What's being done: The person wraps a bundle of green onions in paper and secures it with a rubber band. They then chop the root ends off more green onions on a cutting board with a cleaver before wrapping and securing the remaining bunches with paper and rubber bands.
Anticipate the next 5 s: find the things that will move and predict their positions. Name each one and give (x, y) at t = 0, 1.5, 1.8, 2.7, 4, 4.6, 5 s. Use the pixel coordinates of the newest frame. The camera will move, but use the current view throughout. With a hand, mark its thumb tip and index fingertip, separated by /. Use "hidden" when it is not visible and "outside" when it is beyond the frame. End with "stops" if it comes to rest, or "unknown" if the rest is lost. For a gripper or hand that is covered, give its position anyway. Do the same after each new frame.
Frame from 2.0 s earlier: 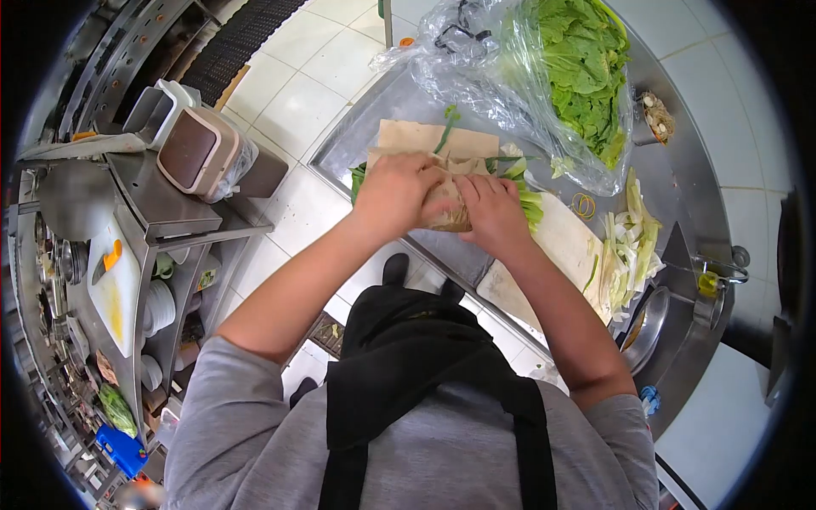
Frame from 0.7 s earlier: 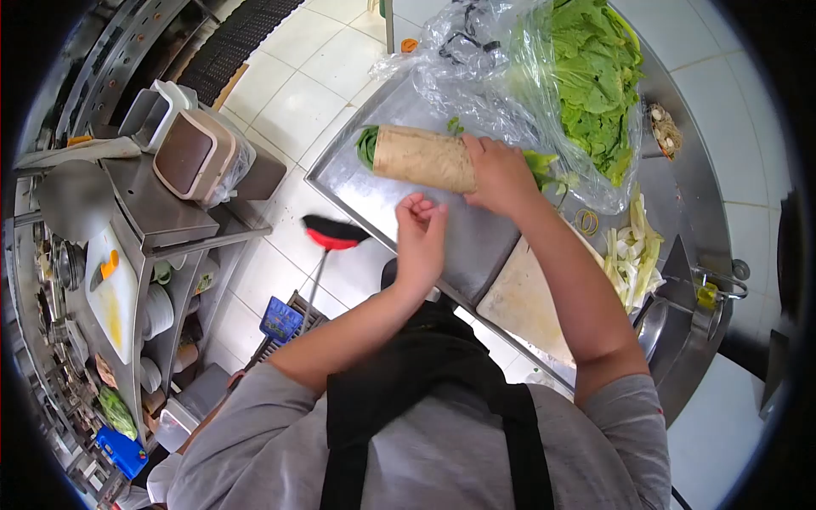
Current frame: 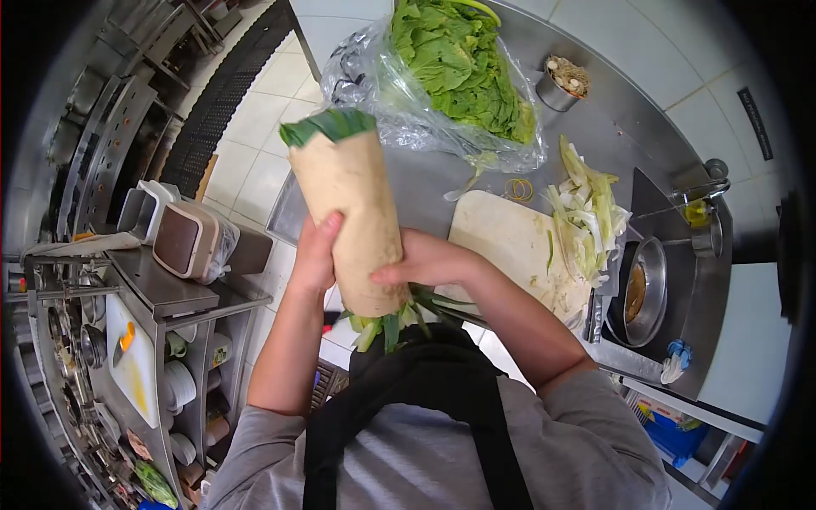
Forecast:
paper-wrapped green onion bundle: (354, 227) (476, 202) (496, 201) (559, 311) (603, 237) (598, 174) (575, 230)
yellow rubber band: (518, 191) hidden (539, 223) (537, 267) (615, 271) (560, 219) (523, 189)
left hand: (331, 210)/(348, 190) (504, 175)/(450, 108) (521, 202)/(523, 133) (532, 279)/(553, 275) (423, 403)/(466, 396) (584, 169)/(462, 52) (543, 217)/(519, 155)
right hand: (380, 269)/(368, 222) (555, 209)/(534, 196) (532, 214)/(525, 176) (508, 307)/(494, 251) (620, 235)/(580, 129) (567, 141)/(598, 85) (535, 233)/(533, 162)

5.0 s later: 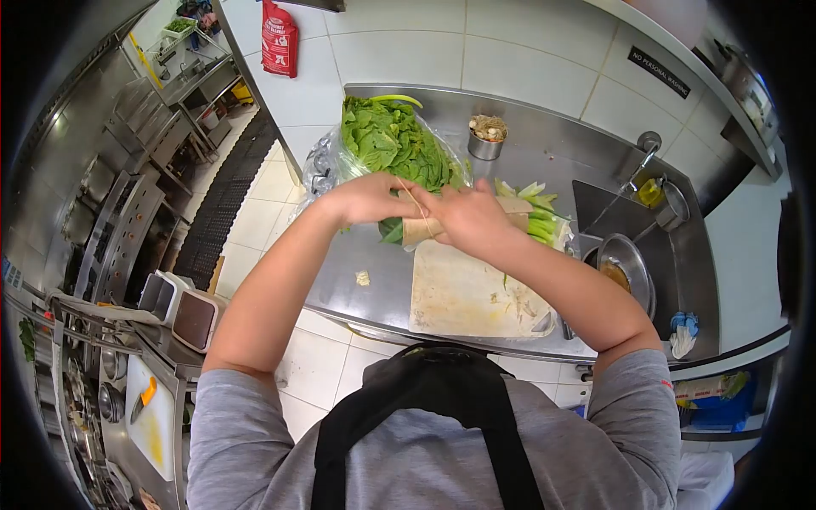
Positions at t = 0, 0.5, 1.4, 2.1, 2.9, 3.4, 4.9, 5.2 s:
paper-wrapped green onion bundle: (462, 218) (448, 259) (350, 218) (331, 284) (334, 280) stops
yellow rubber band: (416, 204) (411, 262) hidden hidden hidden hidden hidden hidden
left hand: (422, 211)/(415, 188) (392, 228)/(410, 224) (300, 213)/(311, 184) (339, 235)/(338, 244) (334, 269)/(316, 247) (302, 297)/(282, 274) (368, 263)/(370, 245) (381, 279)/(383, 257)
right hand: (441, 233)/(416, 186) (434, 283)/(401, 239) (382, 244)/(398, 178) (508, 252)/(499, 228) (514, 269)/(513, 265) (496, 260)/(494, 252) (554, 321)/(566, 302) (549, 316)/(574, 289)

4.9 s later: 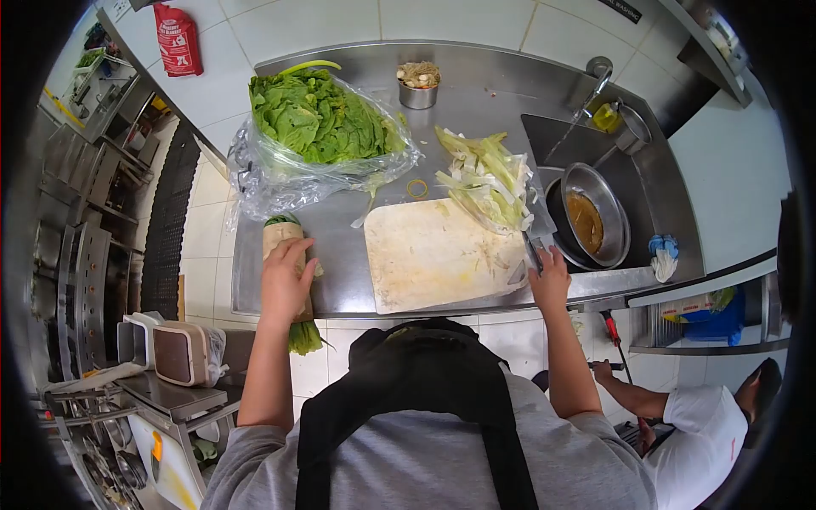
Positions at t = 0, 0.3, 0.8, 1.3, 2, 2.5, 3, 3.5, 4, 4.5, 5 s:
pile of pale onion trimmings: (487, 180) (487, 180) (487, 180) (487, 180) (489, 164) (495, 160) (507, 131) (426, 112) (152, 285) (123, 341) (142, 340)
steel cleaver: (533, 242) (533, 242) (534, 235) (535, 229) (572, 181) (534, 183) (540, 157) (481, 143) (163, 306) (123, 337) (138, 328)
left hand: (313, 258)/(310, 238) (332, 272)/(328, 248) (362, 295)/(357, 261) (466, 227)/(492, 173) (475, 191)/(483, 136) (487, 182)/(501, 133) (494, 156)/(509, 109) (413, 160)/(403, 87) (158, 330)/(119, 285) (131, 356)/(104, 341) (143, 345)/(125, 339)
right hand: (530, 270)/(540, 248) (523, 265)/(545, 232) (484, 211)/(501, 158) (538, 261)/(547, 238) (591, 213)/(585, 204) (542, 196)/(534, 190) (550, 168)/(541, 161) (501, 146)/(485, 141) (168, 308)/(172, 292) (126, 335)/(128, 332) (137, 324)/(139, 325)

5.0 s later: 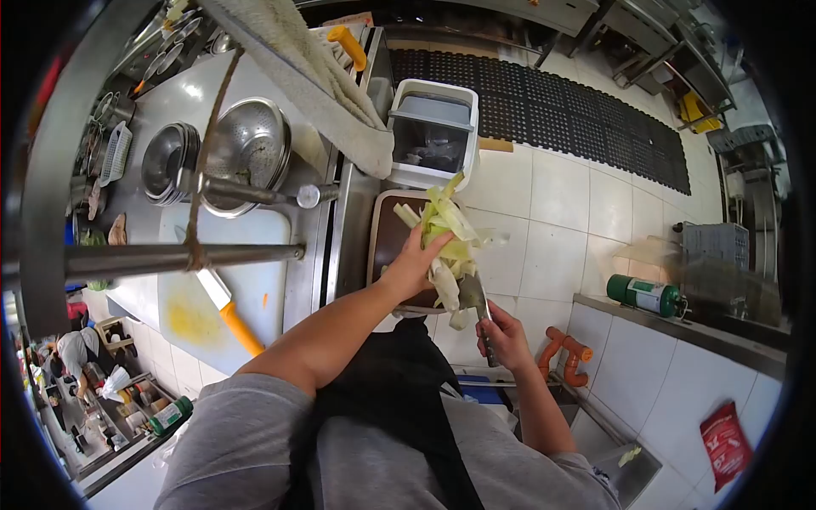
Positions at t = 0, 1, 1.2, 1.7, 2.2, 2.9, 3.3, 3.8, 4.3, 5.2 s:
steel cleaver: (474, 296) (437, 277) (449, 298) (476, 428) outside outside outside outside stops
brown swing bin lid: (399, 242) (409, 256) (414, 264) stops
white onion scrap: outside outside outside outside outside outside outside outside outside (423, 298)
thin pale green onion scrap: outside outside outside outside outside outside outside outside outside (413, 283)
left hand: (439, 281)/(453, 231) (412, 232)/(428, 200) (418, 208)/(426, 190) (440, 329)/(465, 301) outside outside outside outside outside (435, 303)/(434, 301)
right hand: (483, 318)/(479, 296) (466, 292)/(458, 298) (476, 333)/(469, 339) (459, 509)/(444, 504) outside outside outside outside outside outside

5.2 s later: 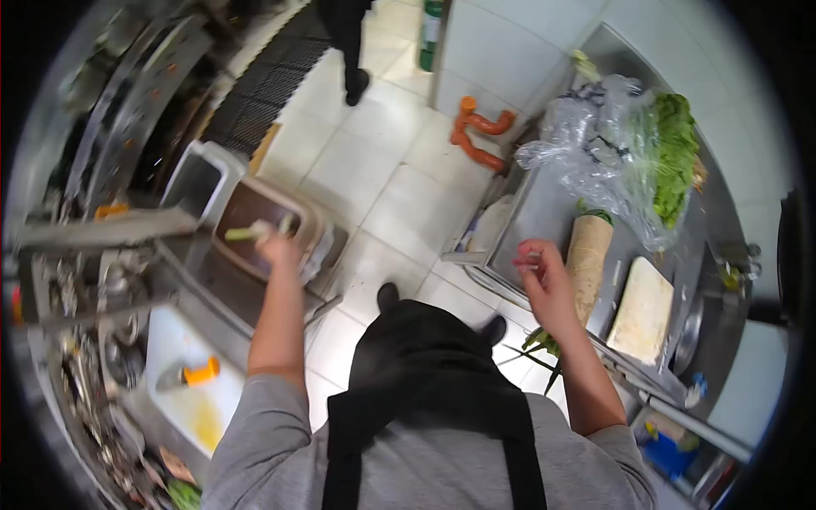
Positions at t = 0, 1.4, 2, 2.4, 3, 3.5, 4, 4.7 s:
left hand: (272, 222)/(272, 223) (602, 281)/(568, 231) (686, 223)/(688, 217) (705, 297)/(719, 286) (694, 440)/(701, 442) (698, 470)/(700, 472) unknown
right hand: (521, 268)/(521, 248) (609, 451)/(616, 446) (619, 440)/(626, 434) (542, 467)/(542, 469) (568, 487)/(565, 488) (588, 494)/(584, 495) outside outside

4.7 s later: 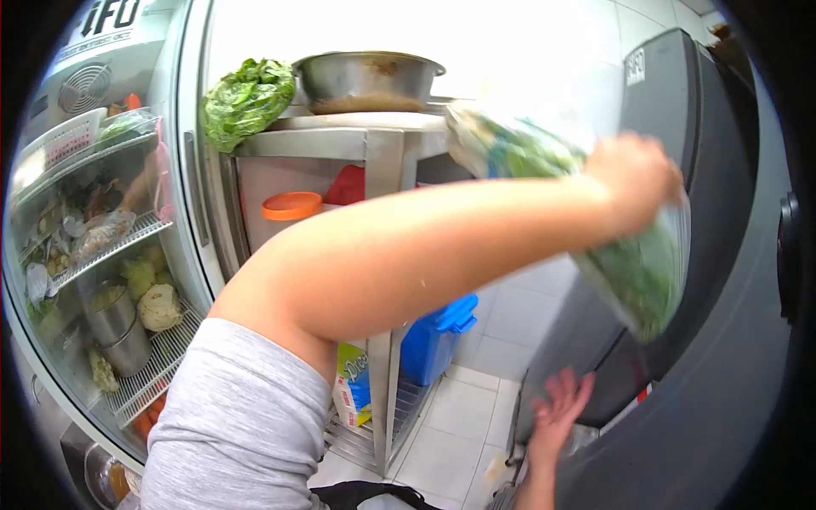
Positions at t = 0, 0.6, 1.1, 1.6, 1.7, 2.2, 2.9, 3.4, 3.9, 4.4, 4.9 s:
plastic bag of green onions: (587, 204) outside outside hidden hidden hidden hidden hidden hidden hidden hidden
left hand: (663, 193)/(668, 194) outside unknown
right hand: (534, 405)/(572, 377) outside unknown

